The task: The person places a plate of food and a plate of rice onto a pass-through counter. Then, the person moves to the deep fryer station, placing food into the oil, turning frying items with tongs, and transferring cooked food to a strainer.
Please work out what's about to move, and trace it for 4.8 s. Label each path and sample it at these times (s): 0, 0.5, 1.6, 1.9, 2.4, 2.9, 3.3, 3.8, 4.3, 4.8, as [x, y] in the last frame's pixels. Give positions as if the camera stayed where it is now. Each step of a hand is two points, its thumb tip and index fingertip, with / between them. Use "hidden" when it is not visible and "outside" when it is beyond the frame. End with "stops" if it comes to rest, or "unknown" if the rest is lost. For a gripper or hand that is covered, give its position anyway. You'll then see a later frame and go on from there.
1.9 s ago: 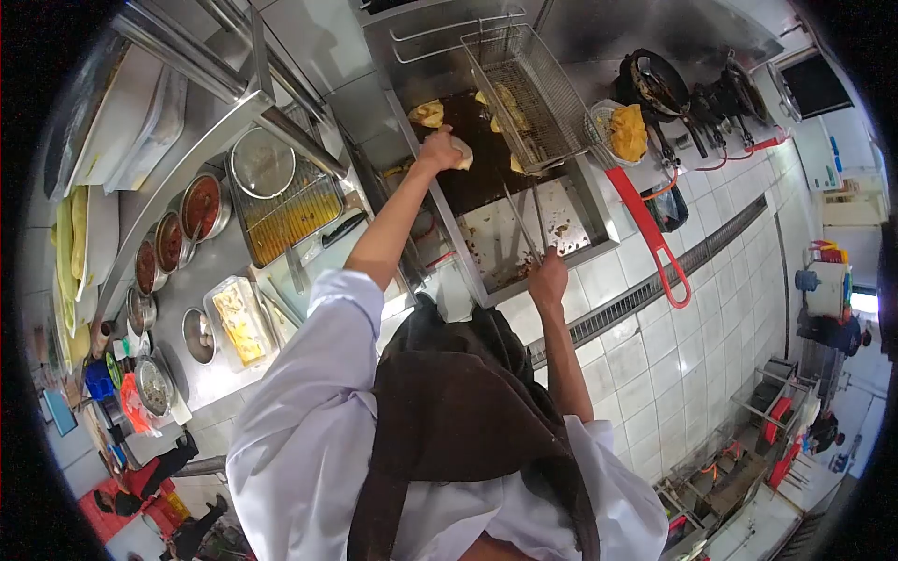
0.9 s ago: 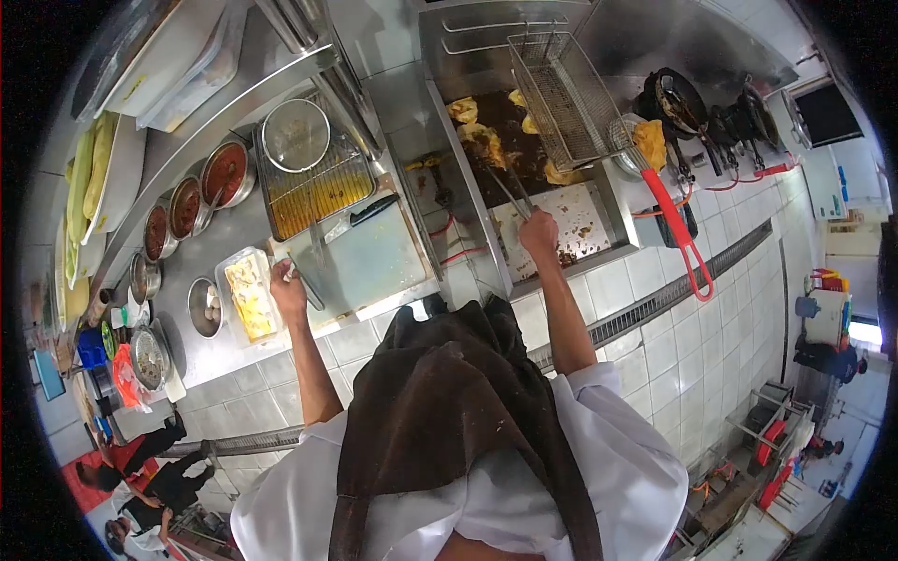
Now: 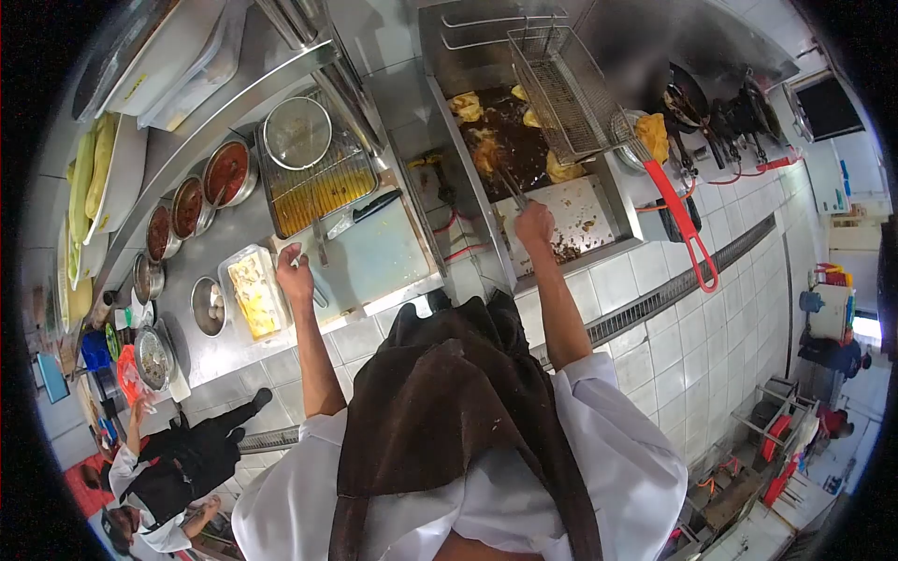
left hand: [303, 258]/[297, 247] [304, 259]/[299, 247] [310, 260]/[305, 249] [310, 264]/[305, 252] [312, 262]/[307, 249] [258, 295]/[247, 286] [260, 306]/[247, 301] [254, 302]/[247, 308] [263, 311]/[257, 314] [262, 313]/[259, 314]

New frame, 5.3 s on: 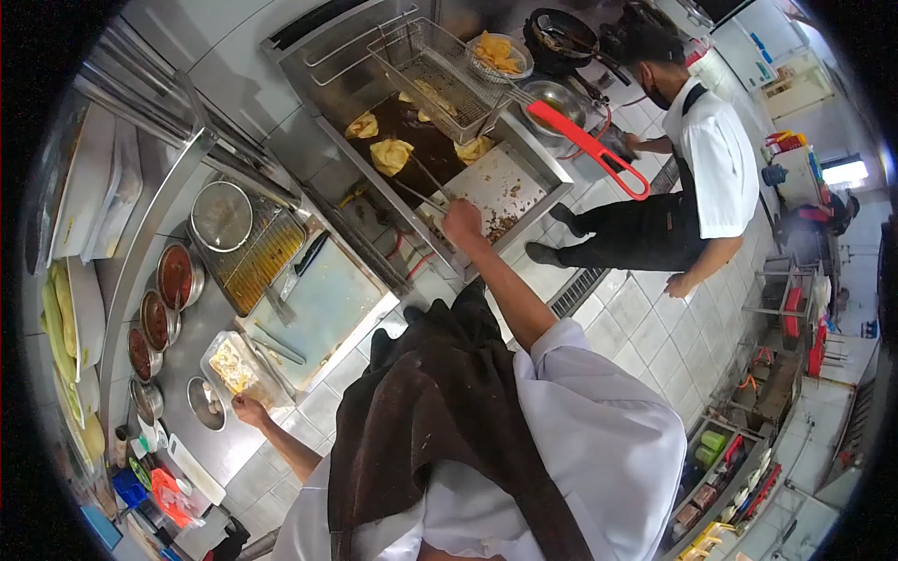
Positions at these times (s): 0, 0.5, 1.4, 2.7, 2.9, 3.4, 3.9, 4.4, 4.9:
metal tongs: [428, 189] [425, 183] [430, 169] [450, 168] [471, 176] [435, 173] [435, 178] stops
folded dough dumpling: [390, 156] [392, 150] [411, 141] [395, 117] stops
folded dough dumpling: hidden hidden [222, 356] [387, 132] [403, 137] [403, 147] [400, 150] [398, 155] [403, 157]
left hand: [241, 393]/[240, 394] [248, 390]/[245, 389] [225, 369]/[222, 365] [383, 129]/[379, 124] [401, 145]/[394, 141] [283, 287]/[276, 277] [257, 389]/[245, 382] [253, 394]/[248, 403] [253, 397]/[249, 405]
right hand: [449, 217]/[456, 209] [447, 212]/[453, 202] [447, 194]/[454, 189] [477, 198]/[484, 189] [490, 207]/[497, 200] [461, 195]/[466, 192] [458, 200]/[461, 196] stops

